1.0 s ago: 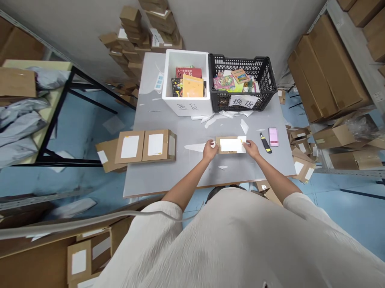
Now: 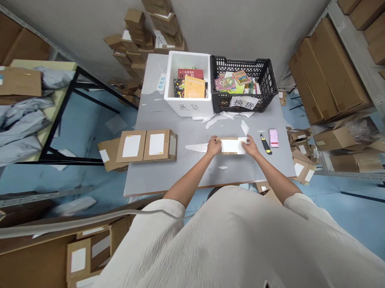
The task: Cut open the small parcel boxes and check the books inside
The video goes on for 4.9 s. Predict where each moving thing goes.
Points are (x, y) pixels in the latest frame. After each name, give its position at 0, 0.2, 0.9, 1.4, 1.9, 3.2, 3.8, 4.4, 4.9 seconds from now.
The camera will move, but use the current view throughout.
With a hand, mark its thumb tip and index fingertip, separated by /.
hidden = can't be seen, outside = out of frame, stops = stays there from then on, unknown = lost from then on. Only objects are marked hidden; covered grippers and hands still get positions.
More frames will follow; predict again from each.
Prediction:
small taped cardboard parcel: (232, 146) (231, 145) (231, 151) (232, 146) (233, 143) (224, 142) (213, 143) (218, 142) (243, 139)
left hand: (219, 141)/(217, 137) (220, 142)/(216, 139) (220, 150)/(217, 144) (220, 137)/(216, 135) (221, 144)/(217, 139) (228, 142)/(227, 138) (202, 145)/(203, 141) (207, 144)/(209, 140) (232, 142)/(235, 138)
right hand: (241, 142)/(244, 134) (243, 141)/(246, 138) (242, 148)/(245, 144) (245, 138)/(248, 136) (244, 141)/(246, 142) (233, 139)/(230, 137) (219, 145)/(221, 140) (226, 144)/(227, 139) (252, 141)/(251, 135)

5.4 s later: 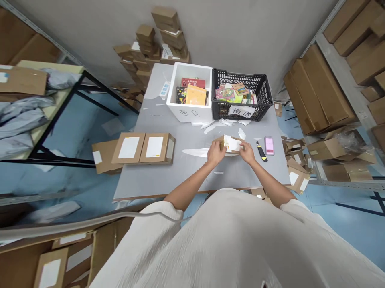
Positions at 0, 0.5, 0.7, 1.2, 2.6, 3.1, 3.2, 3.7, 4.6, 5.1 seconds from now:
small taped cardboard parcel: (232, 145) (222, 150) stops
black and yellow utility knife: (261, 151) (261, 151) (261, 151) (261, 151) (254, 152) (235, 145) (230, 146) stops
left hand: (225, 147)/(222, 143) (209, 154)/(212, 149) (210, 154)/(212, 149) (219, 160)/(223, 153) (220, 162)/(222, 151) (217, 161)/(222, 154) (215, 161)/(220, 154) stops
right hand: (239, 148)/(238, 146) (234, 153)/(233, 149) (235, 154)/(234, 150) (242, 155)/(240, 150) (256, 152)/(253, 152) (237, 148)/(235, 147) (233, 148)/(230, 146) (223, 149)/(221, 147) (225, 148)/(224, 148) (227, 148)/(227, 148)

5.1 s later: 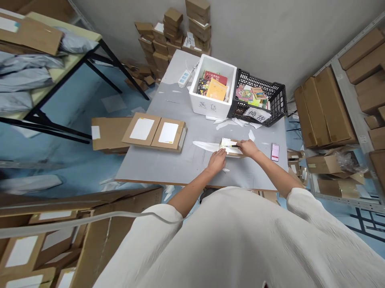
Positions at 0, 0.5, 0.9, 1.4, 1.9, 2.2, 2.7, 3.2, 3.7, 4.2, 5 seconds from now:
black and yellow utility knife: (239, 146) (249, 148) (257, 150) (264, 154) (263, 156) (260, 155) (254, 155) (258, 160) (256, 158) (257, 161) (257, 161)
left hand: (223, 159)/(228, 153) (224, 160)/(229, 152) (227, 158)/(229, 152) (235, 157)/(237, 152) (238, 156)/(240, 150) (237, 157)/(240, 153) stops
right hand: (239, 147)/(238, 147) (250, 149)/(247, 149) (259, 151)/(257, 152) (265, 156)/(262, 156) (263, 158)/(260, 158) (260, 157)/(256, 156) (256, 156)/(252, 156) (254, 160)/(254, 164) (252, 159)/(253, 163) (253, 162)/(255, 166) (253, 163)/(255, 166)

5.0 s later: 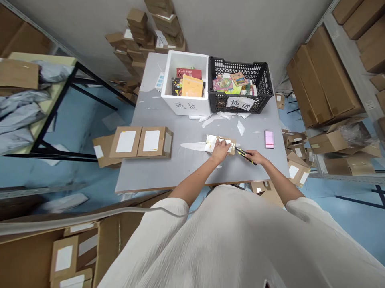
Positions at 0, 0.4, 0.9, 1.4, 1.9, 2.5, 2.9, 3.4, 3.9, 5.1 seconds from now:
black and yellow utility knife: (244, 154) (244, 152) (245, 147) (244, 150) (245, 149) (251, 143) (235, 139) (234, 140) (238, 145) (244, 148)
left hand: (227, 153)/(230, 147) (226, 153)/(229, 146) (226, 147)/(229, 139) (223, 147)/(228, 139) (223, 148)/(228, 138) (223, 148)/(228, 138) (223, 151)/(222, 143) (218, 149)/(218, 148) (228, 147)/(224, 139) (227, 156)/(230, 149)
right hand: (243, 155)/(246, 158) (242, 154)/(245, 157) (246, 149)/(245, 149) (245, 153)/(243, 148) (246, 152)/(243, 146) (252, 147)/(251, 141) (236, 143)/(236, 138) (235, 144)/(235, 142) (235, 146)/(237, 145) (244, 149)/(245, 150)

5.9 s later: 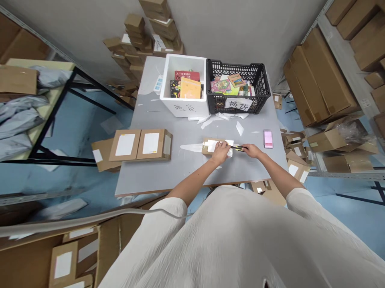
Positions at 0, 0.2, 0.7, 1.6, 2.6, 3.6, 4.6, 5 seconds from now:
left hand: (227, 157)/(231, 149) (227, 157)/(231, 149) (227, 156)/(230, 149) (223, 148)/(228, 138) (224, 148)/(228, 140) (210, 156)/(207, 145) (214, 156)/(208, 144) (213, 154)/(208, 142)
right hand: (240, 149)/(240, 150) (242, 152)/(243, 154) (242, 154)/(244, 157) (245, 154)/(243, 153) (243, 156)/(242, 150) (232, 152)/(233, 148) (236, 150)/(238, 149) (237, 148)/(238, 147)

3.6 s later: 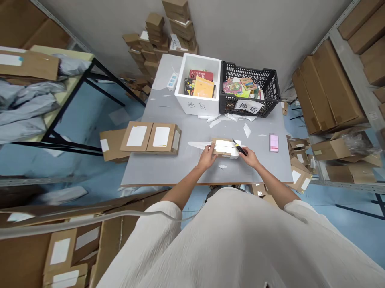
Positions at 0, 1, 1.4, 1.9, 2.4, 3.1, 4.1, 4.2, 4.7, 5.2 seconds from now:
black and yellow utility knife: (240, 149) (246, 149) (248, 147) (247, 145) (237, 149) (233, 151) (232, 150) (232, 149) (236, 149) (247, 149)
left hand: (217, 155)/(214, 144) (221, 155)/(215, 142) (219, 153)/(215, 141) (219, 151)/(218, 141) (220, 152)/(220, 145) (221, 152)/(221, 145) (221, 152)/(222, 144) (221, 152)/(222, 144) (220, 153)/(224, 146) (220, 154)/(227, 147)
right hand: (239, 152)/(239, 149) (243, 151)/(244, 150) (244, 149)/(245, 148) (244, 145)/(245, 145) (237, 149)/(234, 148) (232, 151)/(231, 152) (231, 150)/(230, 151) (232, 150)/(231, 151) (236, 151)/(236, 154) (244, 151)/(245, 154)

